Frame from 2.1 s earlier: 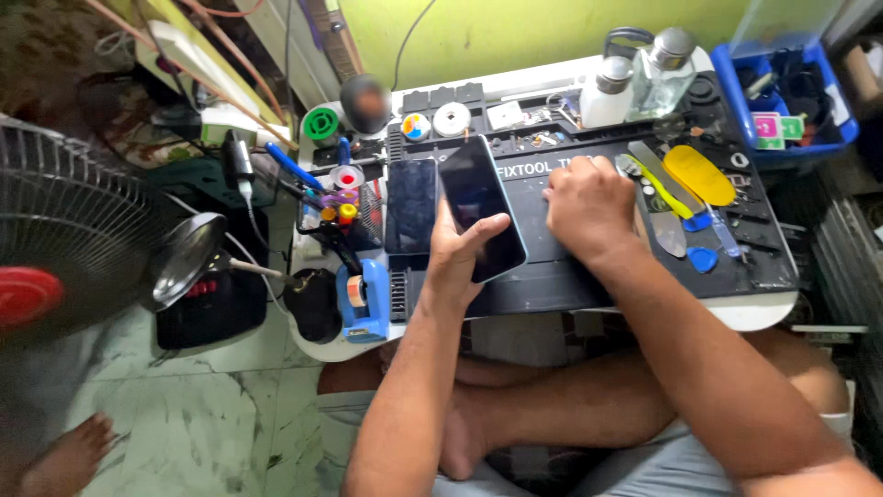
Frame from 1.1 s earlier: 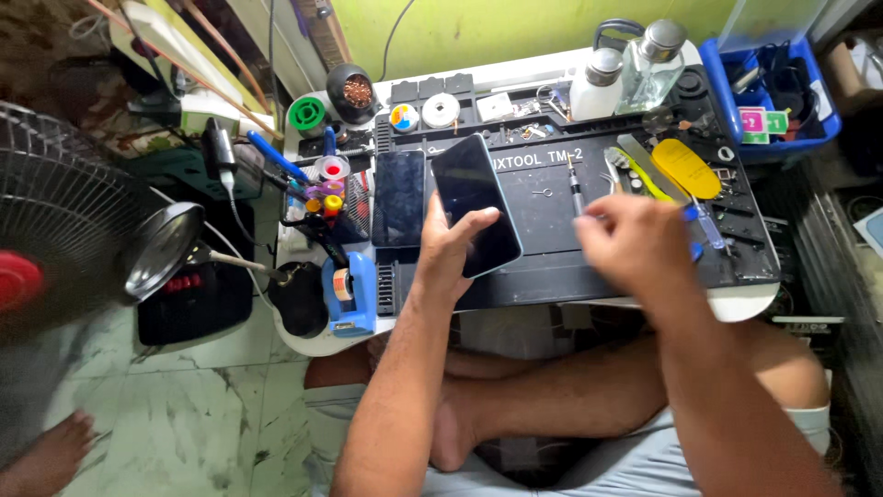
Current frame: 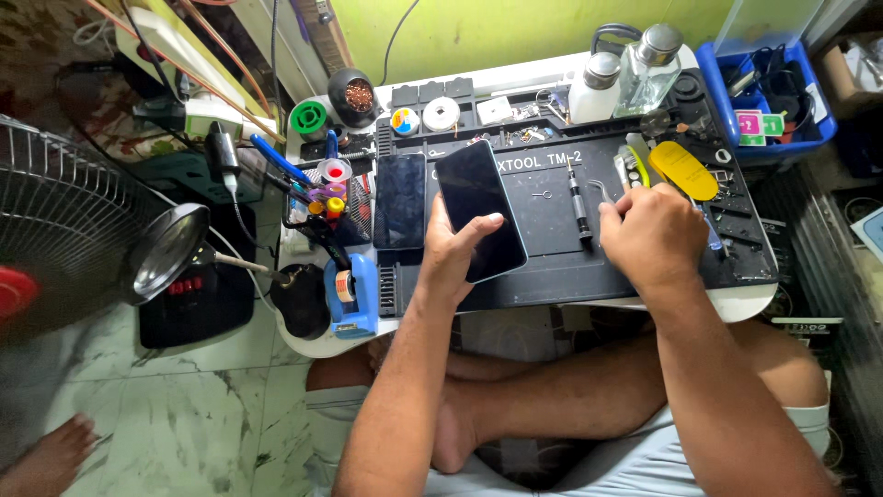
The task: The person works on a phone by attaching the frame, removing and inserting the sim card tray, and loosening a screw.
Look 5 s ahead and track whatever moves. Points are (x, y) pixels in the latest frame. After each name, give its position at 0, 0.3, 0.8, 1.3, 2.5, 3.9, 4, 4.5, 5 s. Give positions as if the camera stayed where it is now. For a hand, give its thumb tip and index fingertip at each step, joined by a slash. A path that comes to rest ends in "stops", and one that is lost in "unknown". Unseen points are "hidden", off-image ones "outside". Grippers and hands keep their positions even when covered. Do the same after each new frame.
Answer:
curved metal tweezers: (604, 197) (624, 177) (569, 208) (584, 219) (532, 243) (547, 240) (543, 238) (539, 236) (554, 225)
left hand: (504, 216)/(469, 186) (509, 225)/(453, 174) (508, 223)/(469, 177) (509, 226)/(453, 161) (499, 214)/(471, 181) (533, 226)/(432, 175) (528, 226)/(427, 179) (523, 221)/(427, 179) (518, 220)/(417, 180)
right hand: (609, 209)/(621, 209) (614, 183)/(622, 184) (563, 214)/(558, 214) (556, 218)/(563, 202) (531, 244)/(514, 236) (545, 240)/(534, 243) (541, 242)/(531, 238) (539, 239)/(530, 231) (552, 229)/(542, 219)

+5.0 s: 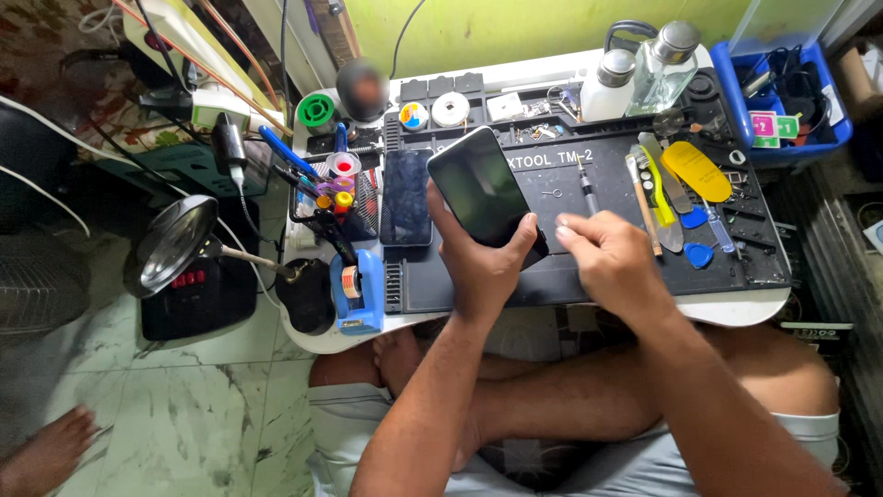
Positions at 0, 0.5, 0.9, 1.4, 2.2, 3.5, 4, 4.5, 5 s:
SIM card tray: hidden hidden hidden hidden (540, 245) (555, 231) (542, 187) stops
curved metal tweezers: (566, 225) (587, 189) stops
left hand: (530, 219)/(428, 176) (522, 217)/(428, 171) (520, 216)/(434, 170) (525, 223)/(439, 168) (528, 229)/(443, 175) (521, 219)/(437, 166) (500, 213)/(432, 168) (514, 199)/(476, 158) (521, 211)/(475, 163)
right hand: (564, 229)/(553, 219) (580, 201)/(595, 180) (568, 216)/(557, 209) (545, 239)/(540, 228) (547, 247)/(541, 227) (559, 230)/(551, 224) (554, 173)/(554, 169) (560, 240)/(550, 224) (530, 270)/(516, 239)

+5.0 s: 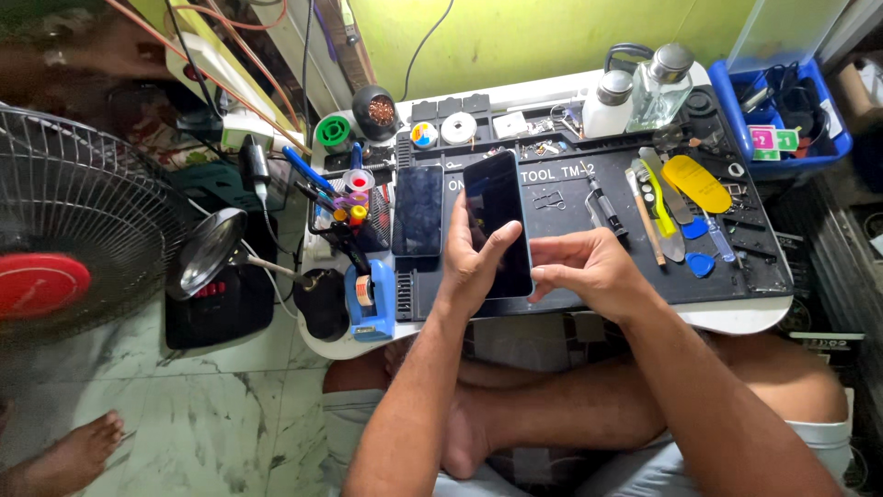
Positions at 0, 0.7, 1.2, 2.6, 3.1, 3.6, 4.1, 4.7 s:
smartphone with black screen: (497, 225) (501, 226) (515, 238) (522, 262) (521, 256) (528, 236) (527, 200) (491, 217)
left hand: (523, 220)/(480, 177) (525, 224)/(479, 180) (538, 246)/(492, 185) (535, 283)/(529, 200) (534, 290)/(525, 191) (518, 288)/(538, 183) (504, 245)/(493, 150) (521, 194)/(431, 182)
right hand: (533, 276)/(520, 247) (533, 277)/(522, 245) (540, 256)/(534, 230) (587, 229)/(579, 204) (591, 232)/(583, 204) (589, 249)/(580, 193) (583, 247)/(584, 177) (549, 261)/(547, 208)

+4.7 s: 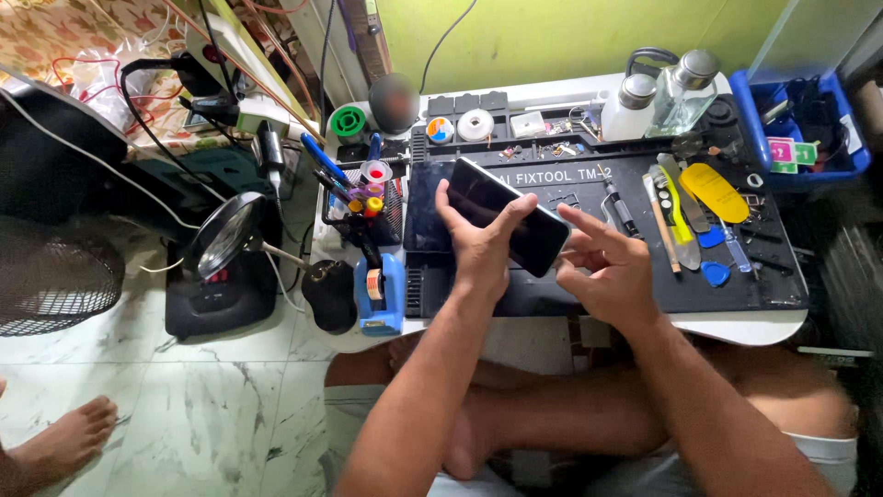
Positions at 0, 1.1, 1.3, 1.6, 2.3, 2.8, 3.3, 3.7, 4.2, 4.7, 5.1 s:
smartphone with black screen: (508, 217) (509, 229) (509, 227) (522, 226) (546, 266) (544, 273) (544, 263) (541, 226) (493, 232) (442, 254) (463, 274)
phone back cover frame: hidden hidden hidden hidden hidden hidden hidden (572, 237) (558, 213) (500, 197) (440, 179)
left hand: (541, 195)/(447, 179) (541, 214)/(460, 176) (543, 215)/(462, 170) (561, 231)/(482, 139) (574, 304)/(548, 171) (561, 318)/(563, 182) (556, 306)/(565, 169) (570, 232)/(522, 149) (474, 221)/(498, 185) (425, 247)/(443, 188) (437, 261)/(449, 216)
right hand: (564, 264)/(566, 211) (563, 270)/(556, 249) (561, 276)/(552, 243) (556, 287)/(541, 240) (579, 249)/(582, 209) (605, 235)/(603, 206) (611, 231)/(601, 208) (596, 220)/(579, 215) (583, 246)/(575, 224) (519, 232)/(520, 201) (480, 206)/(476, 213)

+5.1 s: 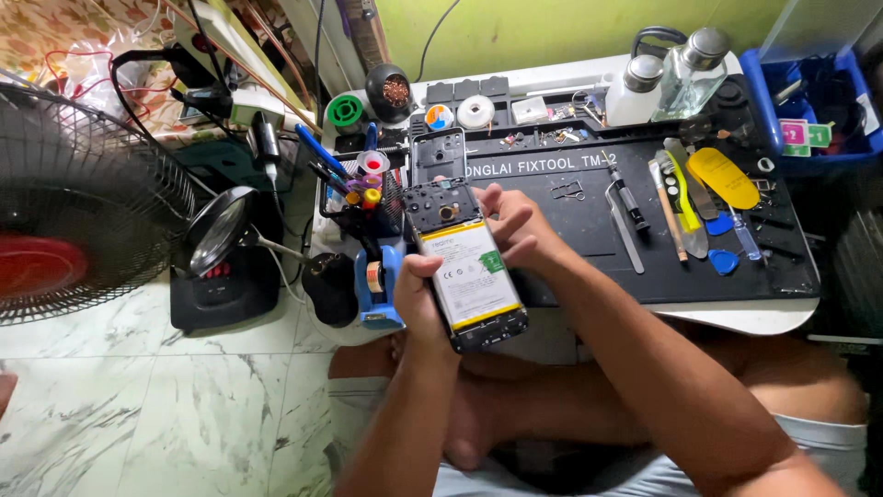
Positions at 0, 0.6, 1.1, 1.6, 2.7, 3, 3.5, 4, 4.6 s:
smartphone with black screen: (465, 265) (537, 242) (540, 259) (555, 260) stops
phone back cover frame: (440, 168) (432, 191) stops
curved metal tweezers: (624, 232) (624, 232) (624, 232) (624, 232) (613, 181) (653, 158) hidden hidden hidden
SIM ejector pin: (575, 197) (575, 197) (575, 197) (575, 197) (575, 197) (575, 197) hidden hidden (568, 168)
left hand: (437, 252)/(450, 206) (544, 262)/(479, 196) (512, 300)/(500, 223) (523, 296)/(500, 235) (521, 297)/(500, 231) (525, 293)/(498, 233) (521, 297)/(498, 231) (524, 290)/(500, 225) (524, 290)/(500, 224)
right hand: (481, 195)/(478, 202) (571, 290)/(557, 217) (566, 294)/(566, 214) (657, 207)/(652, 197) (617, 197)/(621, 203) (650, 174)/(657, 184) (581, 199)/(588, 195) (582, 203)/(584, 190) (570, 166)/(573, 171)

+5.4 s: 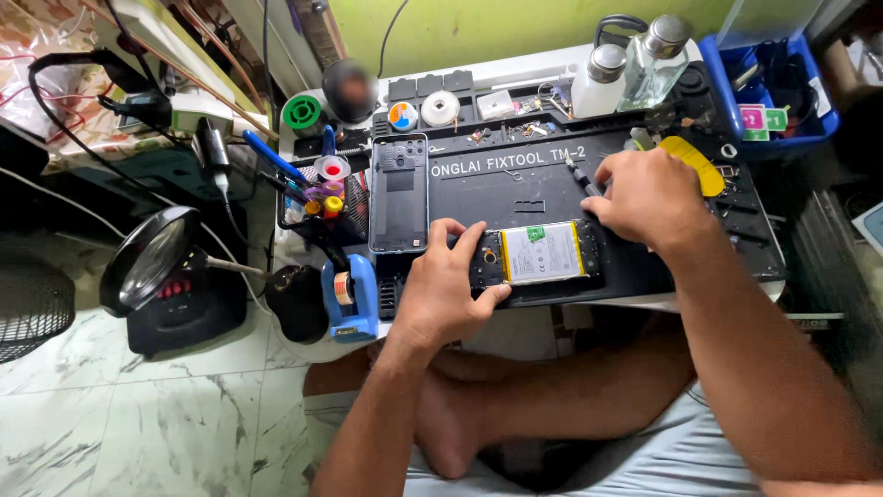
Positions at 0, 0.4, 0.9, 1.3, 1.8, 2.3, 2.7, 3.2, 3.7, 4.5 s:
SIM card tray: (530, 206) (530, 206) (530, 206) (530, 206) (530, 206) (530, 206) (530, 206) (530, 206) (530, 206) (562, 175)
black precision screwdriver: (585, 182) (668, 145) (721, 167) (702, 167) (665, 177) (652, 186) (627, 188) (612, 199) (562, 174) (574, 171)
left hand: (503, 294)/(480, 229) (544, 250)/(531, 225) (555, 280)/(531, 208) (527, 290)/(519, 224) (571, 289)/(552, 220) (563, 286)/(548, 223) (580, 261)/(561, 227) (576, 237)/(563, 225) (473, 241)/(496, 215) (483, 218)/(488, 212)
right hand: (596, 199)/(604, 179) (642, 138)/(645, 139) (633, 166)/(653, 184) (614, 178)/(630, 174) (592, 188)/(602, 183) (585, 196)/(595, 188) (575, 193)/(584, 164) (573, 188)/(562, 169) (543, 193)/(544, 170) (573, 185)/(559, 157)

